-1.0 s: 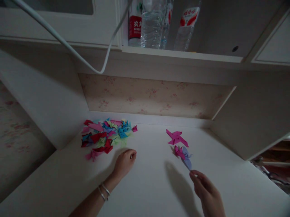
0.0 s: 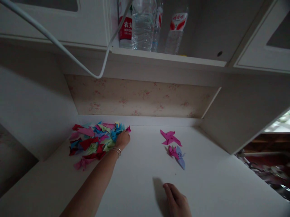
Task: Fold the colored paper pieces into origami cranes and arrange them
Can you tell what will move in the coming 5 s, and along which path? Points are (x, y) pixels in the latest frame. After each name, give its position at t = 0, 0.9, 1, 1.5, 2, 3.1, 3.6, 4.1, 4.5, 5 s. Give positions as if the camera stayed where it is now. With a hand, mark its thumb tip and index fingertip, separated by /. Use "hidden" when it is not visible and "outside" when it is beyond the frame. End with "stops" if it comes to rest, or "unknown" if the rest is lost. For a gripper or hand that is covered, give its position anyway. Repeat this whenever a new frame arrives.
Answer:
small magenta origami piece: (128, 129) (130, 129) (130, 129) (134, 143) (136, 166) (140, 170) stops
left hand: (128, 134)/(129, 134) (127, 133)/(128, 131) (127, 133)/(129, 131) (131, 146)/(132, 146) (133, 168)/(132, 163) (134, 167)/(131, 165) (134, 167)/(132, 165) (134, 167)/(132, 166) (137, 172)/(140, 170) (136, 170)/(138, 171)
right hand: (165, 186)/(162, 190) (164, 185)/(161, 192) (164, 186)/(161, 191) (161, 187)/(159, 191) (147, 168)/(146, 160) (147, 170)/(144, 171) stops

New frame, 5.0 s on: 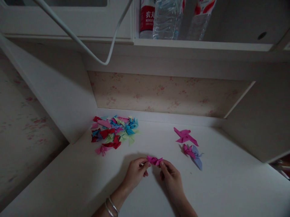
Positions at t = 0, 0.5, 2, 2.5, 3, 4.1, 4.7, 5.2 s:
small magenta origami piece: (155, 161) (156, 164) (202, 177) stops
magenta origami boat: (119, 130) (119, 130) (119, 130) (119, 130) hidden (127, 131) (157, 175) (158, 180)
left hand: (150, 161)/(152, 164) (151, 164)/(152, 166) (154, 169)/(155, 171) (151, 166)/(153, 168) (122, 133)/(123, 134) (125, 131)/(126, 130) (157, 172)/(160, 172) (158, 173)/(160, 175)
right hand: (161, 163)/(158, 163) (163, 166)/(159, 166) (211, 181)/(206, 179) (212, 181)/(208, 178) (214, 182)/(210, 178) (217, 180)/(213, 178) (186, 187)/(182, 181) (166, 174)/(163, 169)

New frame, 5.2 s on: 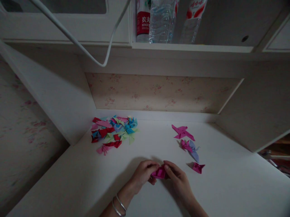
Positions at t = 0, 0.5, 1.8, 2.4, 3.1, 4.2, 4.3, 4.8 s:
magenta origami boat: (159, 173) (165, 169) (164, 168) (183, 167) (214, 168) (213, 169) stops
left hand: (159, 167)/(160, 169) (159, 167)/(161, 167) (157, 165)/(158, 165) (164, 172)/(165, 172) (199, 173)/(197, 169) (195, 169)/(200, 171) (194, 169)/(199, 170) (192, 166)/(196, 168)
right hand: (166, 167)/(163, 164) (171, 166)/(170, 163) (171, 168)/(169, 165) (194, 171)/(190, 167) (225, 174)/(222, 169) (221, 170)/(217, 166) stops

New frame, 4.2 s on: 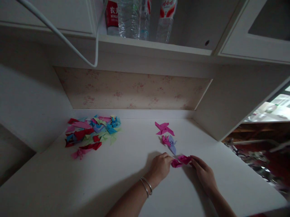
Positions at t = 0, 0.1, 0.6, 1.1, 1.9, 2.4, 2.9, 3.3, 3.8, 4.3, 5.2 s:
small magenta origami piece: (176, 163) (175, 162) (174, 159) (173, 157) (172, 158) stops
red origami boat: (97, 145) (97, 145) (97, 145) (97, 145) (97, 145) (97, 145) (97, 145) (97, 145) (98, 147) (119, 149) (176, 153)
left hand: (171, 162)/(175, 163) (170, 161)/(174, 162) (168, 159)/(172, 161) (168, 158)/(171, 159) (168, 160)/(171, 155) (139, 170)/(142, 166) (111, 155)/(114, 158) (95, 151)/(96, 146) (97, 148)/(99, 149) (121, 152)/(119, 154) (170, 152)/(171, 149)
right hand: (192, 159)/(190, 157) (192, 159)/(190, 156) (191, 160)/(189, 157) (192, 160)/(190, 157) (191, 158)/(189, 155) (195, 159)/(193, 156) (164, 154)/(164, 152) (102, 155)/(98, 157) (123, 182)/(122, 185) (143, 195)/(140, 197) (165, 187)/(161, 186)

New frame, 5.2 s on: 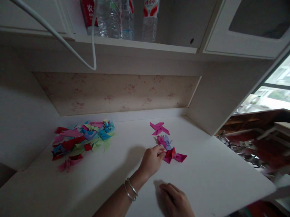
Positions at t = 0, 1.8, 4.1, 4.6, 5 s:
red origami boat: (171, 153) (196, 154) (187, 157) stops
light pink origami crane: (66, 165) (66, 165) (66, 165) (66, 163) (74, 165)
left hand: (165, 153)/(166, 150) (191, 153)/(191, 154) (66, 173)/(61, 164) (63, 168)/(64, 167) (67, 171)/(72, 168)
right hand: (163, 190)/(159, 190) (158, 195)/(157, 198) (148, 184)/(146, 184) (96, 183)/(91, 187) (106, 180)/(105, 173)

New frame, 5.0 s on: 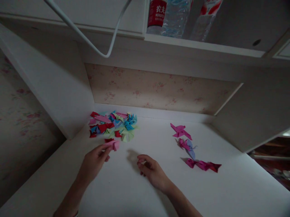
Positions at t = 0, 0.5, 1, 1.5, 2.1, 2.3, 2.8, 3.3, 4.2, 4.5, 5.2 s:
light pink origami crane: (112, 145) (152, 170) (155, 171) (157, 164) (159, 163) (159, 164) (156, 160) (157, 162) (193, 157) (213, 144) (197, 149)
left hand: (110, 148)/(111, 147) (155, 165)/(154, 164) (156, 161)/(152, 159) (156, 163)/(157, 163) (157, 163)/(159, 164) (159, 167)/(160, 162) (155, 162)/(156, 159) (157, 165)/(158, 160) (159, 172)/(159, 168) (158, 171)/(157, 170) (157, 170)/(157, 170)
right hand: (139, 166)/(137, 159) (160, 173)/(155, 168) (161, 172)/(158, 172) (164, 165)/(160, 166) (165, 164)/(161, 166) (165, 165)/(160, 165) (163, 169)/(161, 162) (162, 166)/(162, 164) (202, 159)/(197, 159) (222, 147)/(218, 147) (203, 148)/(202, 150)

